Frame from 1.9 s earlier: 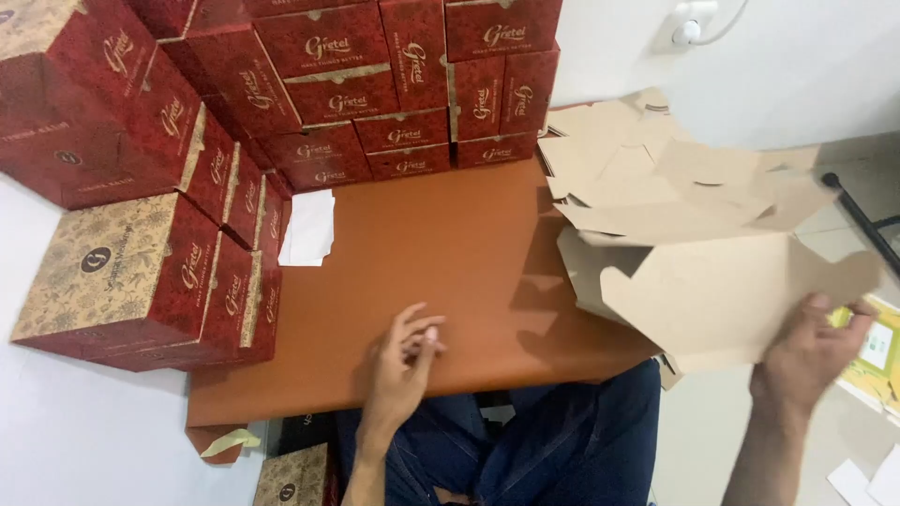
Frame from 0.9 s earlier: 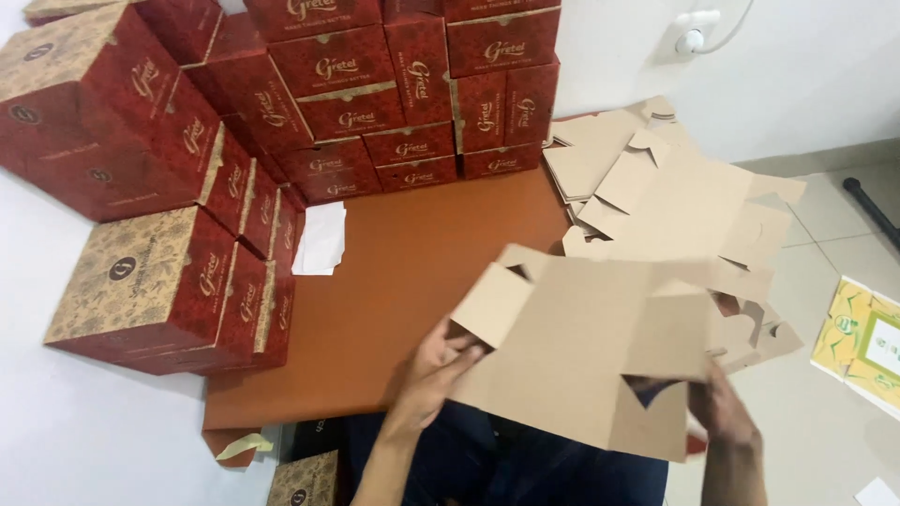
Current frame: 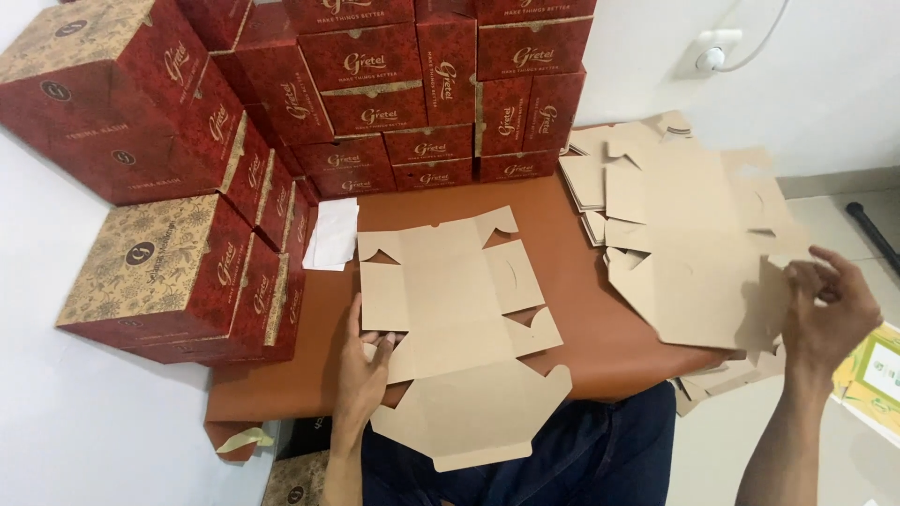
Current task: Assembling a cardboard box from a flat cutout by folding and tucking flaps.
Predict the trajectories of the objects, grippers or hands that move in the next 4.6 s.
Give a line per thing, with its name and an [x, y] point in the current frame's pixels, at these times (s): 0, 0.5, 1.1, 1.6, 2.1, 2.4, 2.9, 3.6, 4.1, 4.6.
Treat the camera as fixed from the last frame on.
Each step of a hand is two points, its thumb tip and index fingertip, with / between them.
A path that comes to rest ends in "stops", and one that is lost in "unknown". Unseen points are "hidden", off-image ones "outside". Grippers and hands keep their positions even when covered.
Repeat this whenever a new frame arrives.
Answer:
cardboard box cutout with red printed outside: [457, 326] [450, 321] [477, 294] stops
flat tan cardboard cutout: [696, 242] [675, 223] stops
left hand: [393, 333]/[354, 296] [386, 325]/[370, 287] [418, 297]/[388, 260] [463, 360]/[412, 305] [426, 378]/[375, 351] [483, 390]/[462, 342] [484, 382]/[465, 345] [437, 384]/[451, 360] [470, 387]/[453, 371] [473, 385]/[450, 369]
right hand: [799, 271]/[810, 249] [758, 250]/[775, 229] [549, 356]/[572, 319] [516, 368]/[510, 327] [512, 360]/[506, 346] [509, 363]/[502, 348] [498, 366]/[498, 333] [547, 368]/[521, 352] [508, 388]/[516, 368] [507, 385]/[517, 367]

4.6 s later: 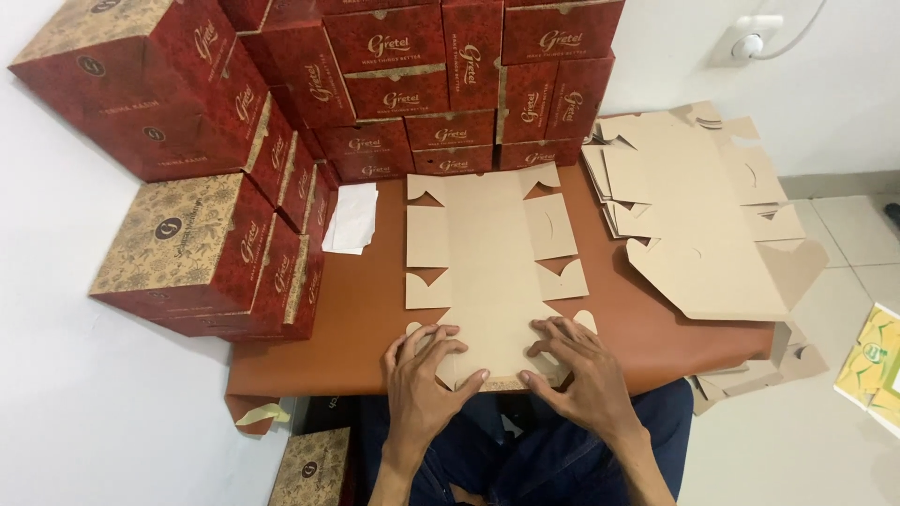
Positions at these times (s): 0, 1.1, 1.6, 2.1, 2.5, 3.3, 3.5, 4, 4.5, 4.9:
left hand: [487, 373]/[465, 356] [476, 366]/[466, 357] [444, 306]/[418, 269] [489, 331]/[482, 291] [464, 300]/[468, 271] [468, 412]/[452, 313] [453, 399]/[455, 335] [449, 353]/[436, 299] [445, 282]/[440, 253] [487, 310]/[447, 261]
right hand: [522, 375]/[532, 358] [516, 318]/[512, 289] [516, 319]/[513, 292] [516, 320]/[513, 290] [522, 311]/[518, 282] [554, 383]/[548, 305] [555, 401]/[541, 332] [598, 296]/[599, 285] [523, 253]/[531, 229] [511, 291]/[517, 255]

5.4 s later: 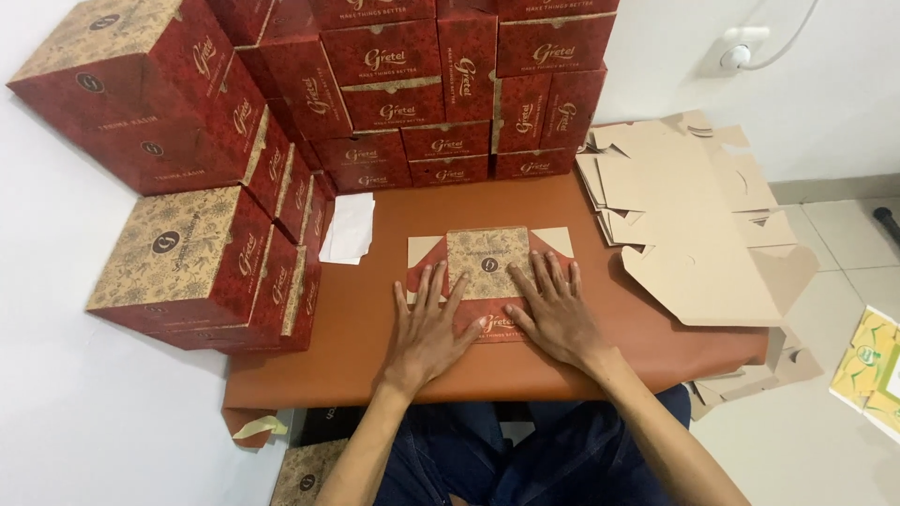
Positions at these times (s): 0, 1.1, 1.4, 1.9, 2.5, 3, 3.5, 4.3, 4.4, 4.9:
cardboard box cutout with red printed outside: [489, 285] [490, 281] [493, 278] [490, 281] [487, 291] [486, 295] [500, 306] [484, 292] [483, 287] [479, 275]
left hand: [486, 322]/[466, 278] [453, 305]/[415, 230] [444, 279]/[430, 259] [422, 298]/[443, 285] [496, 346]/[476, 300] [519, 363]/[504, 315] [479, 363]/[474, 326] [479, 285]/[457, 255] [486, 280]/[466, 250] [425, 224]/[444, 198]
right hand: [502, 309]/[508, 269] [531, 282]/[542, 217] [547, 264]/[547, 238] [546, 297]/[551, 307] [528, 310]/[513, 306] [477, 254]/[434, 254] [556, 266]/[513, 249] [545, 353]/[517, 333] [537, 364]/[510, 340] [539, 367]/[511, 341]

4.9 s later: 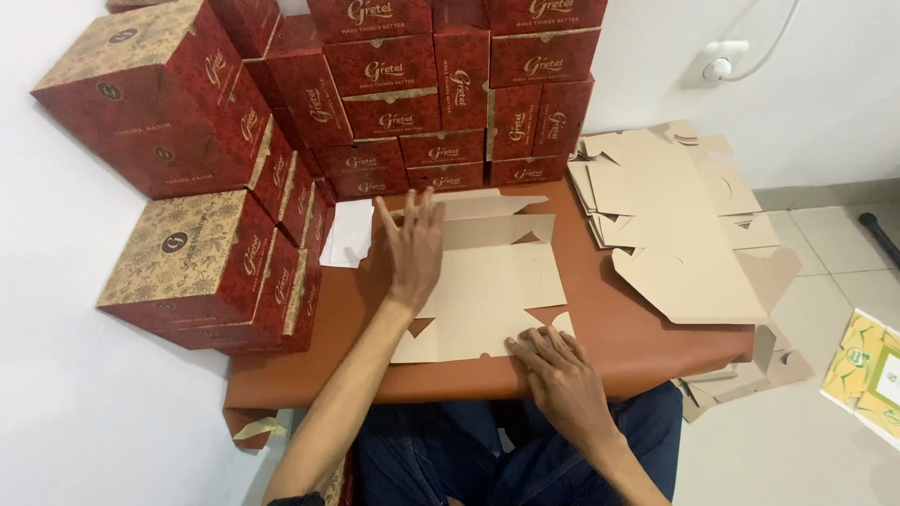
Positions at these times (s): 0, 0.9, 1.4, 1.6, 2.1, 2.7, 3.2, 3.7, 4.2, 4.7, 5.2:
left hand: [426, 228]/[444, 203] [425, 331]/[400, 304] [404, 351]/[378, 335] [448, 366]/[424, 322] [484, 377]/[466, 338] [432, 359]/[412, 319] [482, 399]/[466, 327] [470, 386]/[464, 353] [466, 327]/[470, 289] [478, 343]/[472, 298] [464, 331]/[459, 310]
right hand: [536, 365]/[510, 340] [501, 363]/[507, 336] [511, 347]/[509, 339] [510, 347]/[508, 340] [504, 351]/[507, 340] [548, 345]/[552, 312] [501, 388]/[497, 313] [509, 371]/[507, 333] [498, 308]/[488, 284] [481, 326]/[487, 283] [496, 323]/[497, 309]

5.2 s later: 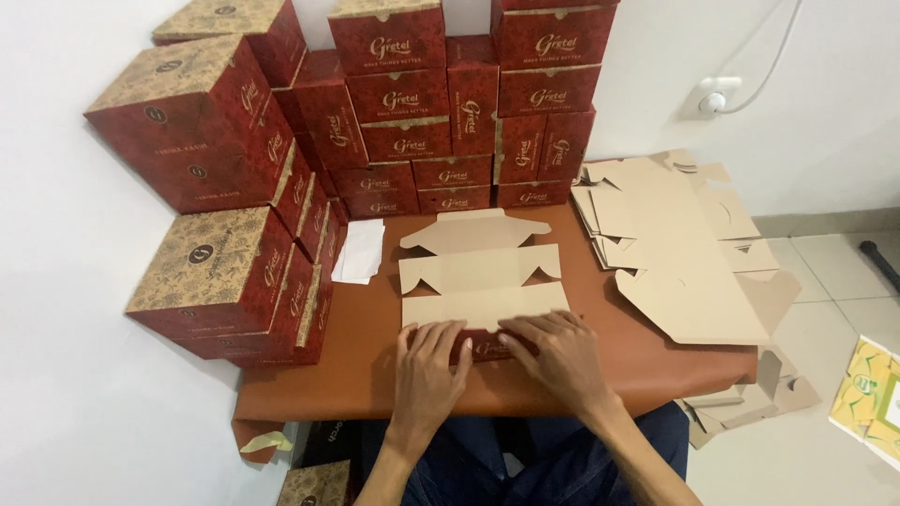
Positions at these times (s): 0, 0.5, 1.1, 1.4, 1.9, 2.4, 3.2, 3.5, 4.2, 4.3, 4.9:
cardboard box cutout with red printed outside: [481, 288] [485, 309] [476, 310] [481, 308] stops
left hand: [470, 343]/[465, 322] [479, 385]/[477, 348] [480, 384]/[478, 347] [480, 384]/[479, 348] [480, 384]/[479, 347] [480, 383]/[479, 348] [422, 311]/[423, 295] [416, 311]/[409, 285] [501, 362]/[480, 322] [503, 363]/[481, 322] [489, 362]/[476, 325]
right hand: [501, 336]/[502, 323] [538, 357]/[533, 364] [526, 297]/[535, 261] [550, 298]/[551, 253] [546, 264]/[571, 244] [524, 300]/[512, 284] [504, 324]/[496, 305] [505, 326]/[496, 306] [501, 333]/[498, 304] [501, 337]/[497, 304] [496, 341]/[492, 308]

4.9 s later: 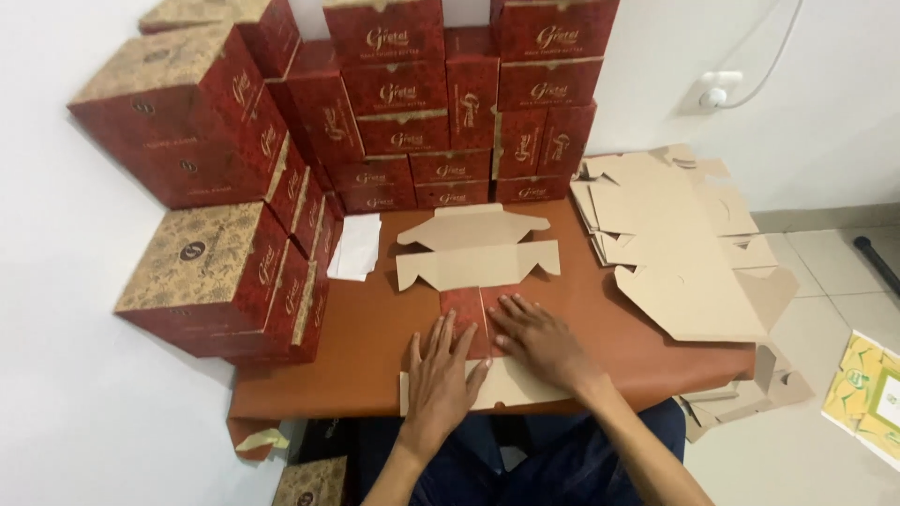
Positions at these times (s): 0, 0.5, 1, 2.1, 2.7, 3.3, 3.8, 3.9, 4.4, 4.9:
cardboard box cutout with red printed outside: [481, 306] [470, 325] [501, 286] [510, 281] [520, 278] [517, 282] [507, 275] [503, 268] stops
left hand: [487, 361]/[473, 325] [411, 356]/[411, 329] [422, 273]/[419, 250] [433, 343]/[439, 339] [469, 315]/[475, 301] [473, 320]/[475, 314] [481, 323]/[480, 309] stops
right hand: [494, 341]/[489, 307] [552, 256]/[546, 246] [618, 308]/[613, 286] [497, 314]/[486, 303] [496, 316]/[485, 306] [559, 387]/[542, 295] [538, 309]/[534, 300] [528, 305]/[524, 298] [508, 312]/[506, 306] [506, 313]/[507, 315]

